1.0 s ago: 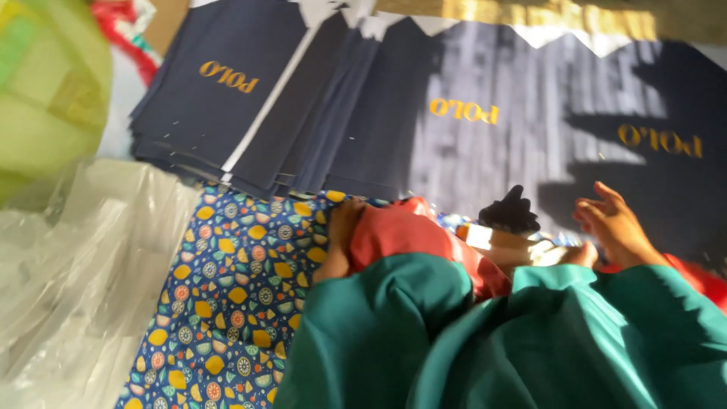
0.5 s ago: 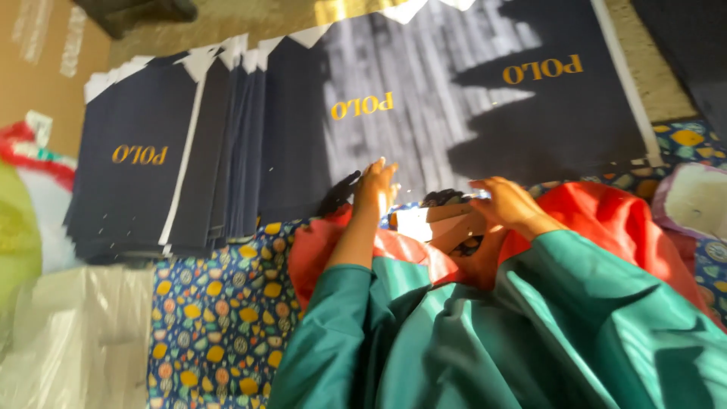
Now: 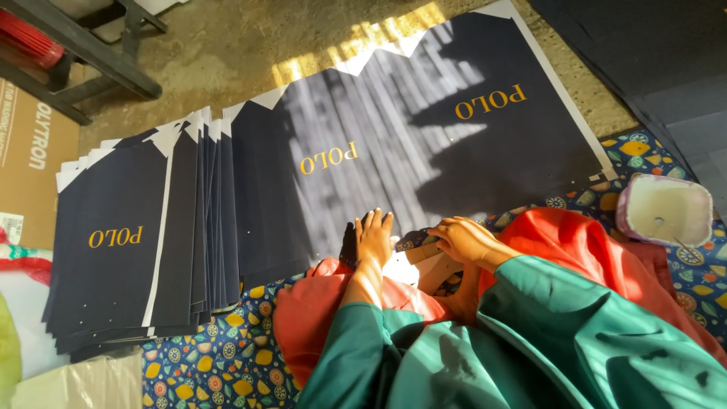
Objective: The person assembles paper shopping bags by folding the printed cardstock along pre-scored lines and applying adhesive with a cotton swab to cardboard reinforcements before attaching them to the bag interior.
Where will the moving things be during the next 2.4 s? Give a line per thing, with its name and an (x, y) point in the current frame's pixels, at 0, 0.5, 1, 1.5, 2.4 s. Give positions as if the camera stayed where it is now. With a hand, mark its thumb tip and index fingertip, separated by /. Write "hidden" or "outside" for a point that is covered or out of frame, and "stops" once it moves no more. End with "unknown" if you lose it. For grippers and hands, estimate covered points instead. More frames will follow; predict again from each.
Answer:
navy POLO printed cardstock sheet: (406, 140) (406, 140) (400, 138) (404, 137) (434, 69)
left hand: (395, 239)/(390, 215) (390, 233)/(389, 217) (383, 226)/(388, 225) (396, 228)/(394, 224) (401, 147)/(411, 153)
right hand: (437, 244)/(430, 234) (435, 246)/(429, 236) (434, 246)/(429, 237) (469, 181)/(476, 193) (420, 246)/(444, 181)

